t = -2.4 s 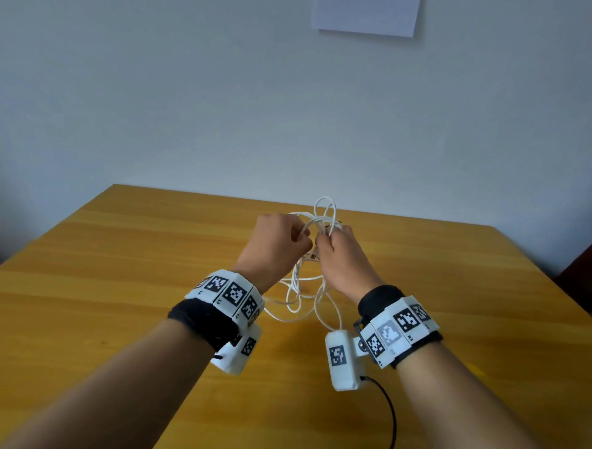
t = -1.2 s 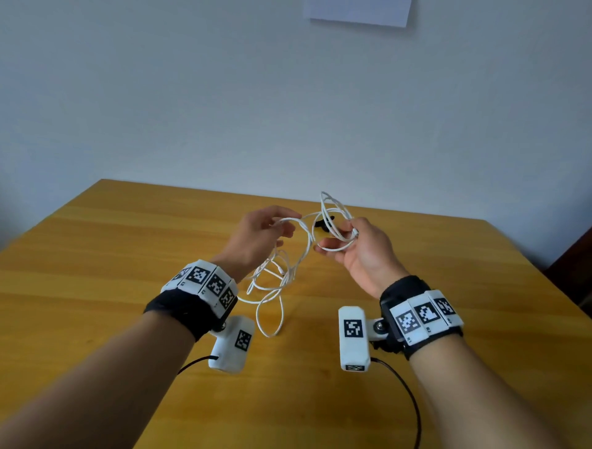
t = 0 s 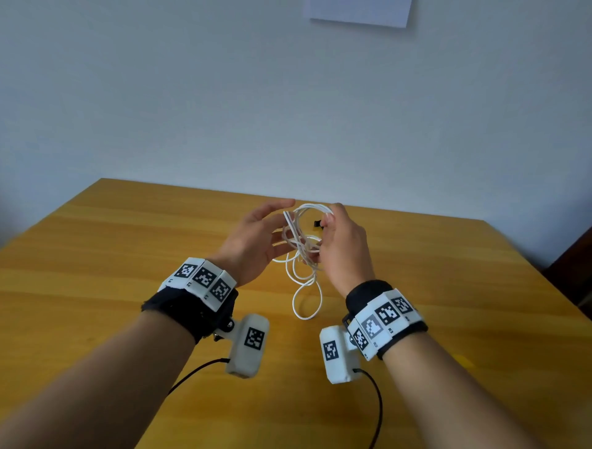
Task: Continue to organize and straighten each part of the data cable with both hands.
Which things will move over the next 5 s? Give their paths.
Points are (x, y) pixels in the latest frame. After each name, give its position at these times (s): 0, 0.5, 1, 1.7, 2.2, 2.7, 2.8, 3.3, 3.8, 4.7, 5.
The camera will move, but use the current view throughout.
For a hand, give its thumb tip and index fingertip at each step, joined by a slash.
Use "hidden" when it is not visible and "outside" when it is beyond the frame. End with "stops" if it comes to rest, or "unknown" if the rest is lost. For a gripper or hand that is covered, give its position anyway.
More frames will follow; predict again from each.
white data cable: (303, 245) (302, 249) (299, 253) (299, 245) (291, 217) (286, 206) (284, 207) (281, 208) (304, 202) (298, 196) (312, 192)
left hand: (289, 219)/(297, 208) (291, 219)/(302, 226) (291, 221)/(296, 223) (298, 214)/(311, 211) (261, 185)/(271, 195) (248, 185)/(256, 175) (243, 185)/(250, 174) (216, 180)/(225, 165) (213, 175)/(229, 167) (263, 174)/(266, 193) (223, 158)/(232, 174)
right hand: (330, 219)/(320, 223) (324, 223)/(305, 227) (314, 228)/(302, 234) (317, 211)/(306, 188) (324, 203)/(313, 206) (324, 202)/(318, 203) (323, 202)/(316, 205) (328, 202)/(323, 205) (366, 198)/(361, 199) (346, 187)/(343, 192) (380, 193)/(375, 194)

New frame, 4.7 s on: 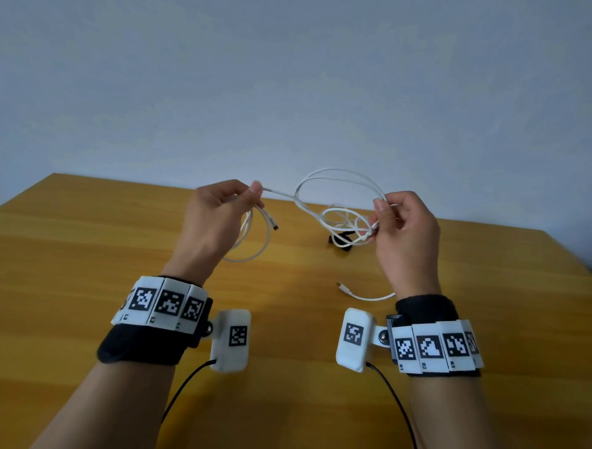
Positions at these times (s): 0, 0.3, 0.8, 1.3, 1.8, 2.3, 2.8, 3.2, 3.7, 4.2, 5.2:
white data cable: (310, 211) (332, 206) (324, 235) (310, 232) (312, 230) (317, 213) (335, 216) (326, 223) (324, 237) (322, 234) (331, 232)
left hand: (257, 178)/(261, 206) (194, 154)/(209, 178) (257, 204)/(272, 200) (305, 214)/(273, 231) (285, 199)/(288, 238) (255, 177)/(265, 208) (253, 173)/(259, 214) (326, 210)/(306, 228) (325, 213)/(324, 238) (316, 202)/(322, 227) (318, 214)/(308, 220)
right hand: (382, 197)/(378, 207) (432, 207)/(425, 208) (383, 195)/(375, 199) (360, 193)/(356, 199) (380, 205)/(374, 209) (408, 207)/(405, 208) (442, 210)/(436, 208) (394, 189)/(383, 193) (369, 189)/(361, 201) (340, 225)/(342, 220) (345, 214)/(347, 211)

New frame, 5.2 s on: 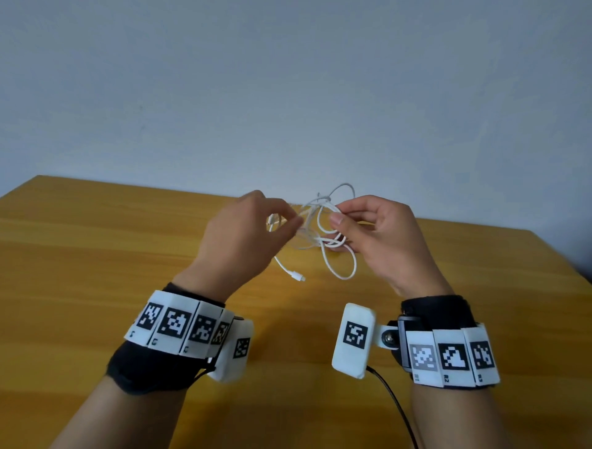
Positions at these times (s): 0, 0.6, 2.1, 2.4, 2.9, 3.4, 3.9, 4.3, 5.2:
white data cable: (320, 233) (321, 216) (326, 243) (306, 249) (308, 245) (328, 229) (312, 231) (288, 231) (312, 252)
left hand: (306, 215)/(297, 221) (259, 208)/(255, 216) (263, 209)/(267, 231) (271, 196)/(275, 217) (263, 196)/(272, 214) (238, 189)/(253, 201) (220, 182)/(237, 194) (237, 173)/(249, 192) (297, 227)/(289, 238)
right hand: (334, 215)/(336, 212) (403, 196)/(392, 196) (397, 220)/(380, 225) (340, 213)/(331, 223) (330, 218)/(322, 219) (392, 218)/(378, 218) (402, 220)/(391, 221) (307, 233)/(316, 218) (345, 205)/(336, 210)

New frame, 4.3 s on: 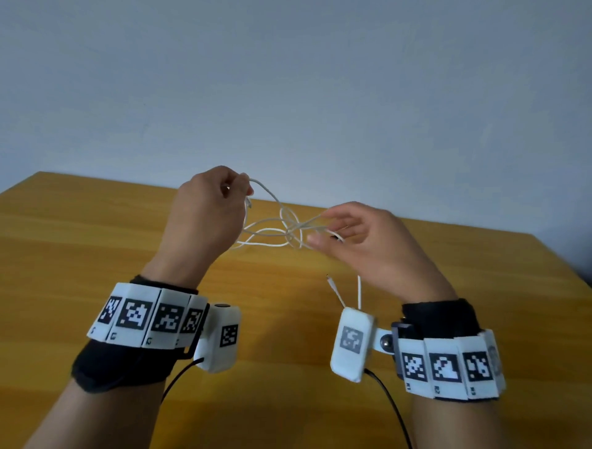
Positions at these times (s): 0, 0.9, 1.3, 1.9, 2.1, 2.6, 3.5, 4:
white data cable: (291, 231) (314, 253) (314, 222) (301, 230) (300, 224) (298, 225) (310, 228) (313, 224)
left hand: (241, 173)/(252, 192) (301, 228)/(292, 239) (279, 204)/(273, 200) (297, 223)/(291, 234) (285, 211)/(281, 226) (277, 205)/(281, 228) (276, 196)/(271, 209) (168, 138)/(190, 149)
right hand: (310, 234)/(320, 219) (348, 207)/(340, 212) (368, 198)/(369, 228) (346, 203)/(347, 211) (371, 186)/(352, 199) (345, 219)/(352, 210) (400, 225)/(381, 213) (436, 243)/(420, 234)

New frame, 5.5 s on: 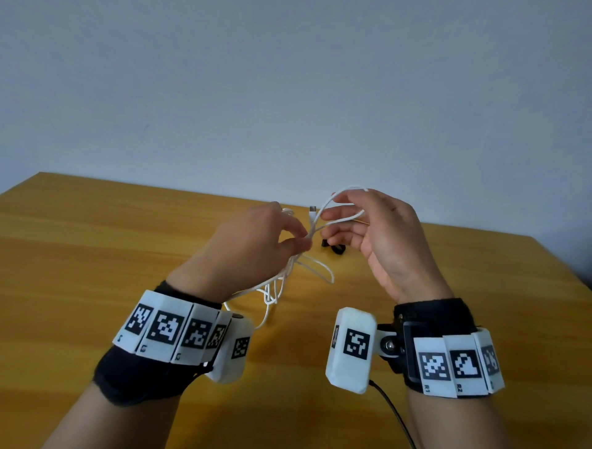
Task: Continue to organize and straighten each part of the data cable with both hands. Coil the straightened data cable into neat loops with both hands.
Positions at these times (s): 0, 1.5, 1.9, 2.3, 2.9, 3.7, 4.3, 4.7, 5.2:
white data cable: (296, 255) (289, 256) (286, 258) (283, 259) (272, 250) (300, 255) (292, 250) (301, 248) (259, 186)
left hand: (314, 236)/(311, 243) (309, 213)/(304, 236) (306, 208)/(306, 232) (310, 205)/(312, 226) (285, 190)/(294, 212) (247, 172)/(261, 191) (282, 200)/(286, 196) (293, 182)/(275, 219) (210, 127)/(208, 151)
right hand: (349, 196)/(334, 205) (316, 236)/(314, 233) (304, 242)/(296, 230) (300, 250)/(303, 228) (275, 226)/(288, 203) (399, 215)/(392, 196) (278, 225)/(276, 195) (310, 191)/(308, 204) (256, 231)/(257, 271)

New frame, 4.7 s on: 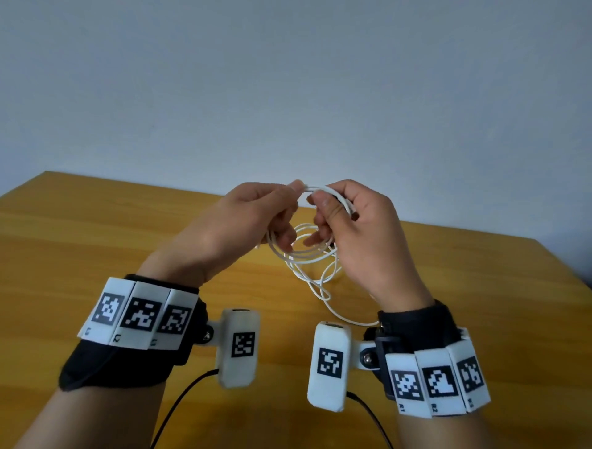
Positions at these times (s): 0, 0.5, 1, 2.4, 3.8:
white data cable: (308, 248) (267, 186) (306, 241) (279, 200) (296, 230)
left hand: (300, 182)/(282, 219) (219, 128)/(217, 151) (297, 215)/(262, 238) (233, 150)/(245, 164) (300, 190)/(275, 193)
right hand: (317, 192)/(314, 205) (262, 231)/(262, 271) (318, 222)/(335, 252) (283, 258)/(288, 258) (323, 213)/(313, 221)

